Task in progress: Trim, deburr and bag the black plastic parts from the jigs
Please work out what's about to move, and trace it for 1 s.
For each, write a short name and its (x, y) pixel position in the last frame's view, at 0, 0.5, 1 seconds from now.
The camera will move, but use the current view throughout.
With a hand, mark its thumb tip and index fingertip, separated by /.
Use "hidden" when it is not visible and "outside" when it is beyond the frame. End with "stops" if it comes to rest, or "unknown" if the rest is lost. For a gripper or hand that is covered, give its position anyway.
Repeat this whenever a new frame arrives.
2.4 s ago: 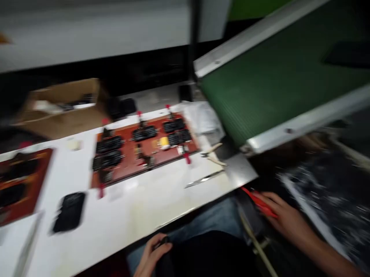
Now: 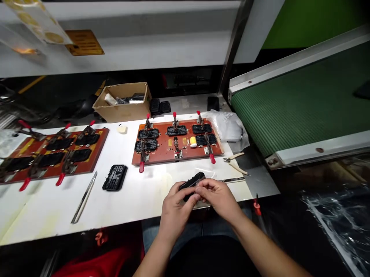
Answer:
black plastic cover: (191, 184) (178, 187) (180, 198)
small clear plastic bag: (203, 178) (190, 186) (189, 179)
left hand: (197, 193)/(199, 189) (182, 192)/(183, 192) (175, 198)/(167, 187)
right hand: (195, 191)/(195, 192) (194, 188)/(197, 186) (202, 173)/(203, 179)

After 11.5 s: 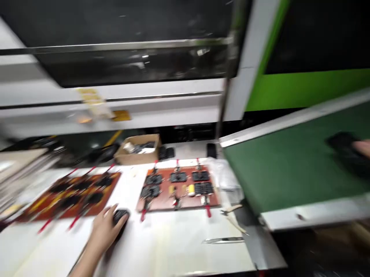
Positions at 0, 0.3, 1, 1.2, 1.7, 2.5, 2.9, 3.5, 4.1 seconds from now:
black plastic cover: hidden (191, 248) (173, 190) (176, 191) stops
black plastic cover: (203, 189) (203, 189) (203, 189) (203, 189) (203, 189) (203, 189) (201, 190) (170, 259) (165, 257)
cream-handled flush cutters: (231, 217) (231, 217) (231, 217) (231, 217) (231, 217) (231, 217) (231, 217) (218, 233) (193, 263)
red-handled toggle clamp: (176, 198) (176, 198) (176, 198) (176, 198) (174, 206) (174, 207) stops

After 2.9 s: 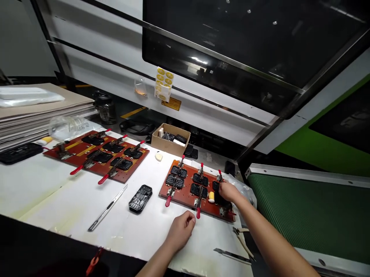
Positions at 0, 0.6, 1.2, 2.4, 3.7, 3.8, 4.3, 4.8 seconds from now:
black plastic cover: (223, 200) (193, 247) (204, 243) (196, 244) (192, 146) (196, 190) (201, 256) (202, 259)
cream-handled flush cutters: (242, 237) (239, 245) (235, 259) (220, 250) (247, 238) stops
silver utility knife: (233, 256) (233, 256) (233, 256) (233, 256) (230, 266) (229, 267) (221, 274) (217, 274)
left hand: (195, 220)/(194, 224) (207, 240)/(195, 221) (220, 243)/(204, 213) (208, 241)/(195, 215) (202, 151)/(192, 140) (208, 197)/(202, 179) (217, 268)/(216, 236) (218, 270)/(216, 239)
right hand: (216, 190)/(219, 190) (239, 236)/(234, 223) (249, 265)/(239, 244) (230, 255)/(225, 252) unknown

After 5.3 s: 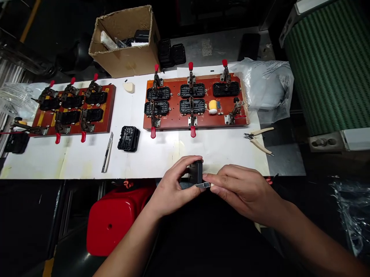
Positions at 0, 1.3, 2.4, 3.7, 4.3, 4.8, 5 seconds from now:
black plastic cover: (197, 173) (195, 166) (203, 171) (197, 159) stops
silver utility knife: (208, 185) (228, 174) (219, 179) (225, 141) (214, 143) (202, 145) (202, 145)
small yellow and white stamp: (213, 107) (213, 107) (213, 107) (213, 107) (210, 124) (207, 153) (201, 156)
left hand: (204, 186)/(203, 160) (187, 158)/(190, 149) (211, 186)/(209, 160) (195, 165)/(190, 150) (199, 173)/(193, 151) stops
right hand: (216, 189)/(202, 178) (209, 186)/(209, 170) (224, 184)/(210, 174) (228, 150)/(229, 140) (205, 135)/(202, 120) (204, 157)/(205, 146) (201, 159)/(196, 149)

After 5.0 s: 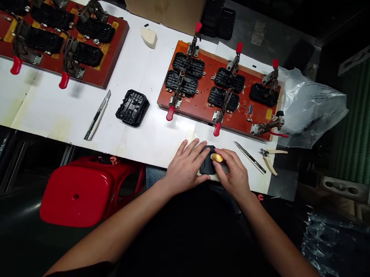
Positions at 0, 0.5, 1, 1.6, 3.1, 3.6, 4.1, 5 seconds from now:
red air blow gun: (261, 198) (261, 198) (261, 198) (261, 198) (261, 198) (261, 198) (261, 198) (257, 213)
black plastic cover: (208, 160) (208, 159) (208, 159) (207, 158) (214, 166) (203, 162) (206, 163) (197, 189)
small yellow and white stamp: (216, 158) (219, 146) (219, 147) (214, 163) (226, 165) (229, 164) (239, 107) (258, 115)
left hand: (209, 176)/(210, 150) (209, 174)/(209, 149) (210, 174)/(210, 149) (209, 173)/(211, 150) (212, 182)/(212, 154) (208, 179)/(211, 152) (201, 175)/(210, 151) (198, 200)/(199, 164)
right hand: (216, 162)/(215, 150) (215, 153)/(218, 151) (215, 154)/(218, 153) (219, 170)/(215, 166) (219, 166)/(221, 162) (235, 174)/(237, 162) (240, 103)/(251, 105) (243, 205)/(243, 196)

